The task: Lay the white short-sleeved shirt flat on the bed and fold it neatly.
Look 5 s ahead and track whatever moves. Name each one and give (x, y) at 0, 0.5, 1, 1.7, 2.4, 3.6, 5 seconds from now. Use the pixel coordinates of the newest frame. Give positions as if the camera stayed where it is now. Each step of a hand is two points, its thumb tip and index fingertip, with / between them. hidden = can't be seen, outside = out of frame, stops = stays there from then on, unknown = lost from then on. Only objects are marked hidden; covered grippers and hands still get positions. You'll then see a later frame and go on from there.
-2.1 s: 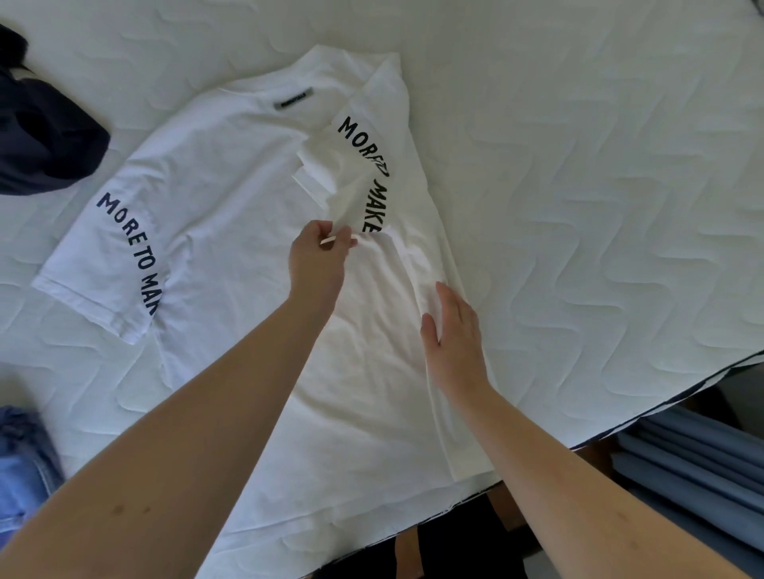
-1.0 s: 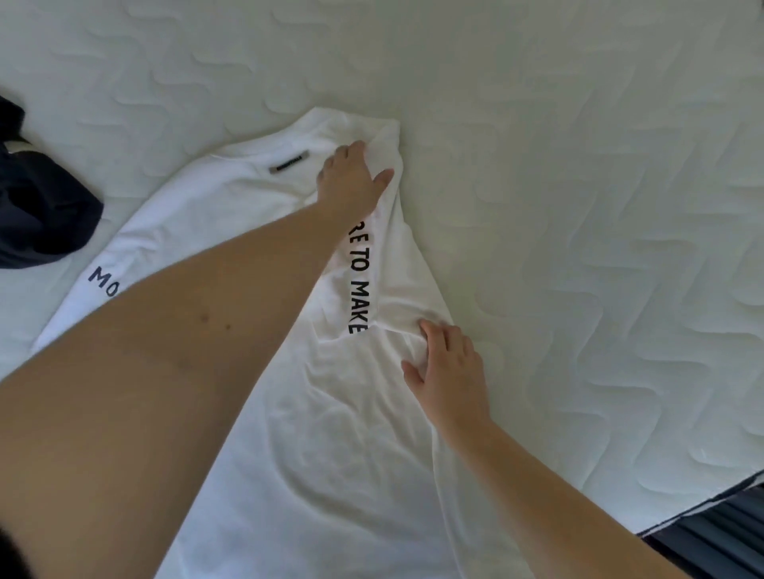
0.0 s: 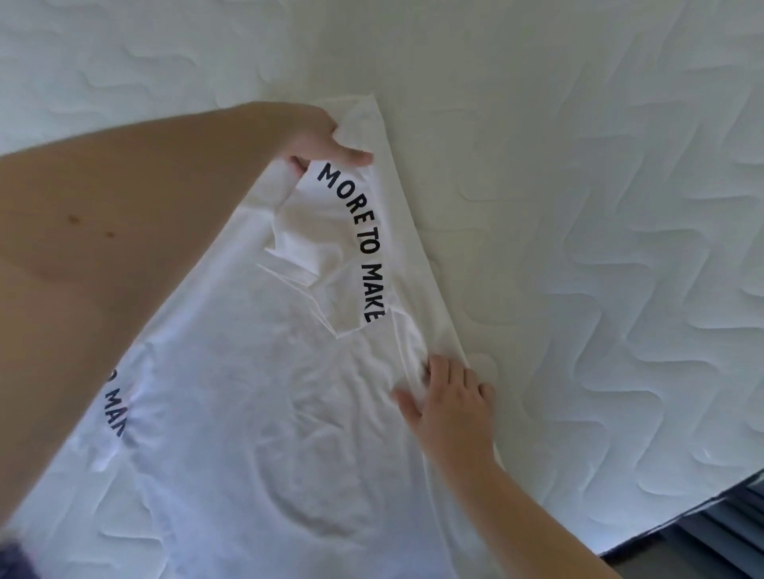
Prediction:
white T-shirt with black lettering: (286, 352) (278, 365) (272, 370) (278, 375) (283, 399) (285, 411) (276, 400)
left hand: (377, 167)/(341, 164) (293, 191)/(289, 193) (286, 258)/(278, 234) (285, 247)/(251, 235) (319, 351)/(319, 356) outside (270, 273)/(264, 260)
right hand: (404, 389)/(437, 378) (409, 359)/(418, 355) (408, 342)/(416, 338) (407, 413)/(410, 381) (448, 526)/(455, 486) (534, 559)/(536, 556) (381, 323)/(383, 279)

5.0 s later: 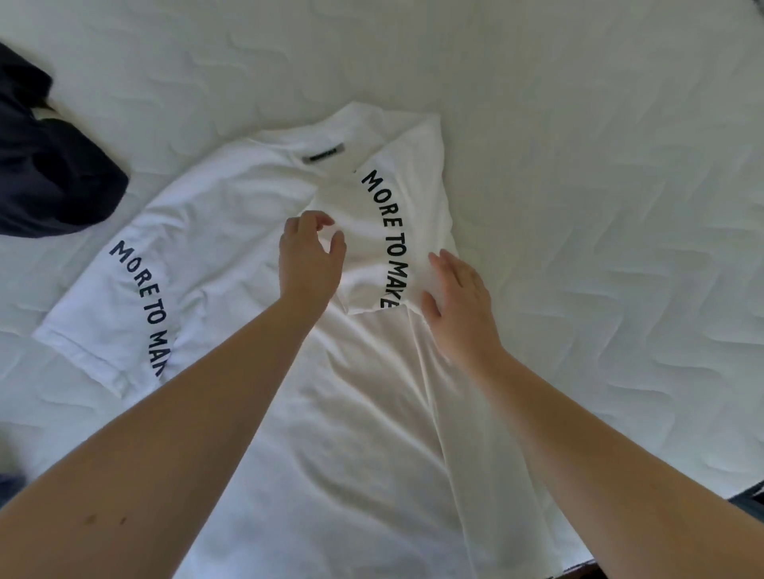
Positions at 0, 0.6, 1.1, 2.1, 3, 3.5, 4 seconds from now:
white T-shirt with black lettering: (322, 352) (344, 320) (348, 308) (311, 333) (300, 338) (265, 340) (317, 325)
left hand: (337, 234)/(331, 224) (439, 124)/(409, 131) (419, 114)/(416, 131) (253, 204)/(248, 169) (68, 312)/(55, 320) (99, 248)/(112, 247) (178, 224)/(199, 208)
right hand: (429, 293)/(435, 256) (440, 242)/(452, 249) (449, 235)/(456, 252) (333, 263)/(333, 230) (180, 270)/(183, 260) (188, 204)/(171, 225) (235, 233)/(248, 241)

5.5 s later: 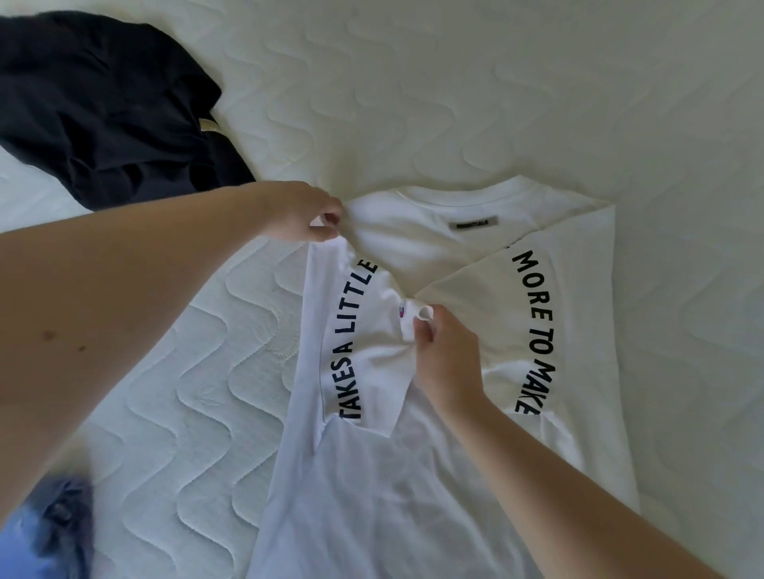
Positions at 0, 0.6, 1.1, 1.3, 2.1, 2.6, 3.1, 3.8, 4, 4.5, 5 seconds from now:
white T-shirt with black lettering: (448, 412) (451, 409) (457, 413) (455, 416) (450, 430) (449, 477) (450, 516) (472, 506) (468, 517) (470, 532) (480, 516)
left hand: (335, 236)/(332, 228) (325, 214)/(322, 215) (327, 217)/(328, 215) (333, 224)/(331, 214) (310, 362)/(303, 376) outside/(303, 553) outside outside outside outside outside
right hand: (426, 317)/(422, 311) (455, 303)/(463, 337) (473, 312)/(478, 340) (451, 323)/(456, 340) (446, 379)/(482, 367) (334, 483)/(320, 475) outside/(323, 565) outside outside outside outside

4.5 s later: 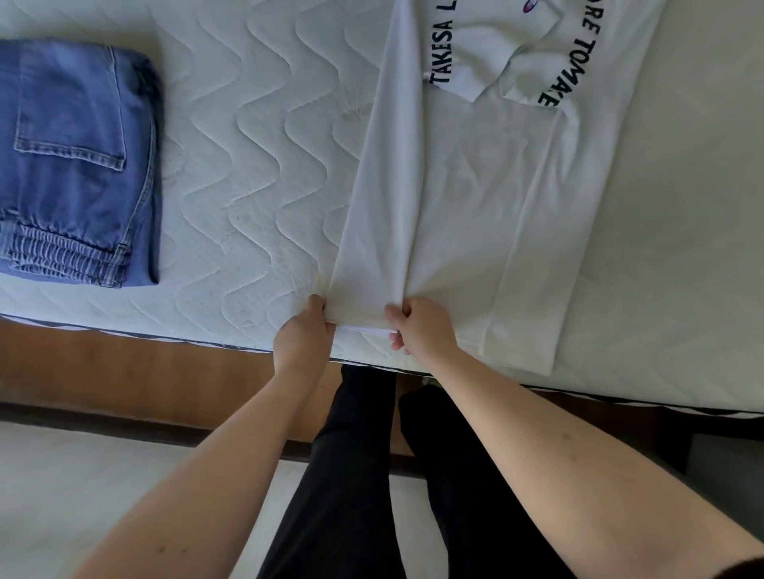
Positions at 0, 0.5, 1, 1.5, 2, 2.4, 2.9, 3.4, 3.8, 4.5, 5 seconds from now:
white T-shirt with black lettering: (483, 143) (492, 142) (490, 136) (493, 134) (502, 129) (498, 124) (503, 118) (510, 100) (508, 106) (505, 113) (512, 98)
left hand: (321, 317)/(317, 314) (331, 316)/(323, 304) (338, 225)/(340, 225) (382, 112)/(388, 79) (399, 33)/(388, 31) outside outside outside outside (463, 113)/(465, 78) (426, 2)/(431, 30)
right hand: (394, 307)/(397, 325) (407, 317)/(411, 336) (452, 206)/(440, 219) (471, 76)/(473, 88) (509, 69)/(515, 84) (549, 5)/(554, 24) (568, 23)/(585, 35) (553, 20)/(559, 28) (554, 20)/(561, 32) (561, 11)/(558, 18) (452, 73)/(438, 48)

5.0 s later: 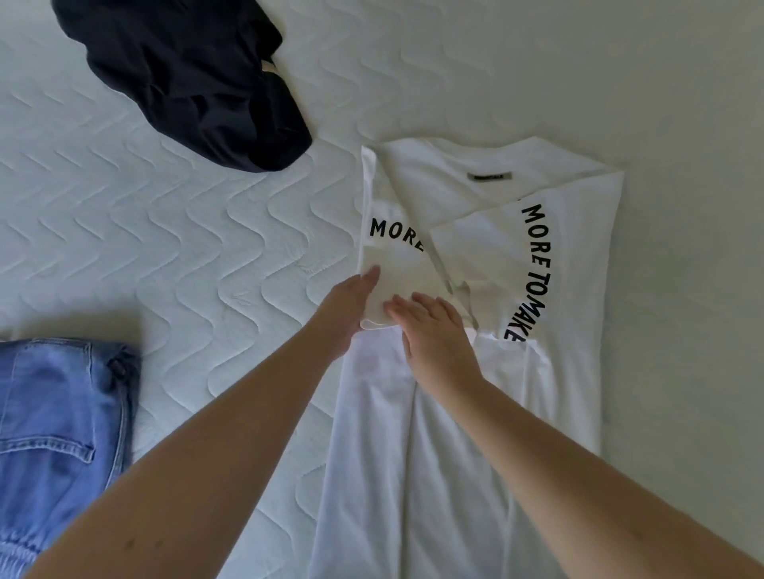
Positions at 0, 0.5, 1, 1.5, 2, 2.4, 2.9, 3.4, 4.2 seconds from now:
left hand: (375, 269)/(386, 281) (376, 308)/(357, 296) (432, 256)/(428, 236) (443, 216)/(432, 220) (469, 247)/(458, 240) (546, 302)/(574, 288) (514, 346)/(529, 301) (488, 337)/(499, 325) (623, 208)/(588, 204)
right hand: (409, 329)/(392, 307) (466, 333)/(466, 307) (500, 342)/(495, 311) (499, 339)/(497, 338) (516, 355)/(511, 326) (584, 324)/(567, 306) (582, 336)/(592, 312) (579, 359)/(597, 357) (581, 333)/(597, 307)

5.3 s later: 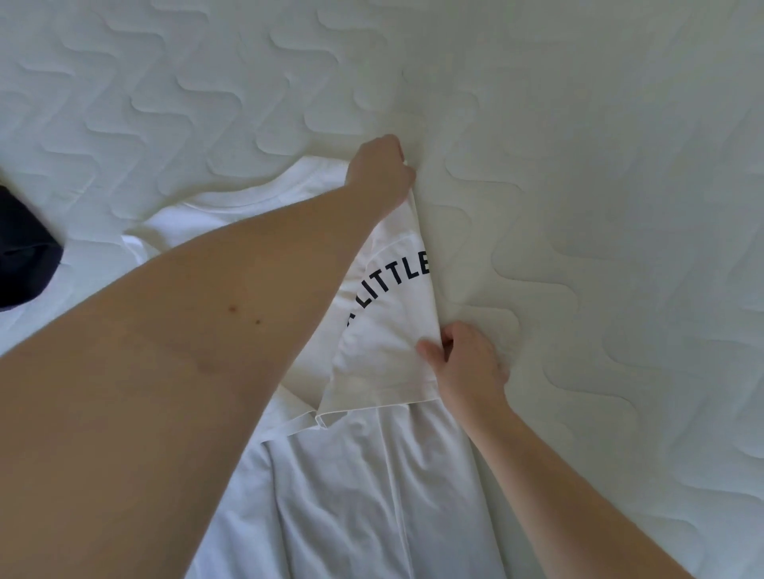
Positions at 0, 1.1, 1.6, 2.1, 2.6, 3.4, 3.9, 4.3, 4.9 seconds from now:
white T-shirt with black lettering: (334, 406) (325, 425) (323, 421) (332, 400) (330, 382) (324, 382) (323, 380) (321, 375) (332, 382)
left hand: (400, 169)/(400, 166) (354, 384)/(348, 336) (248, 334)/(237, 293) (189, 195)/(176, 206) (210, 186)/(206, 175) (141, 218)/(157, 216) (149, 240)/(151, 230) (142, 226)/(144, 231) (156, 213)/(160, 227)
right hand: (425, 337)/(439, 345) (377, 348)/(380, 305) (362, 338)/(365, 294) (311, 168)/(326, 147) (337, 160)/(355, 146) (416, 148)/(403, 140) (405, 176)/(394, 175) (418, 179)/(423, 169) (401, 212)/(423, 210)

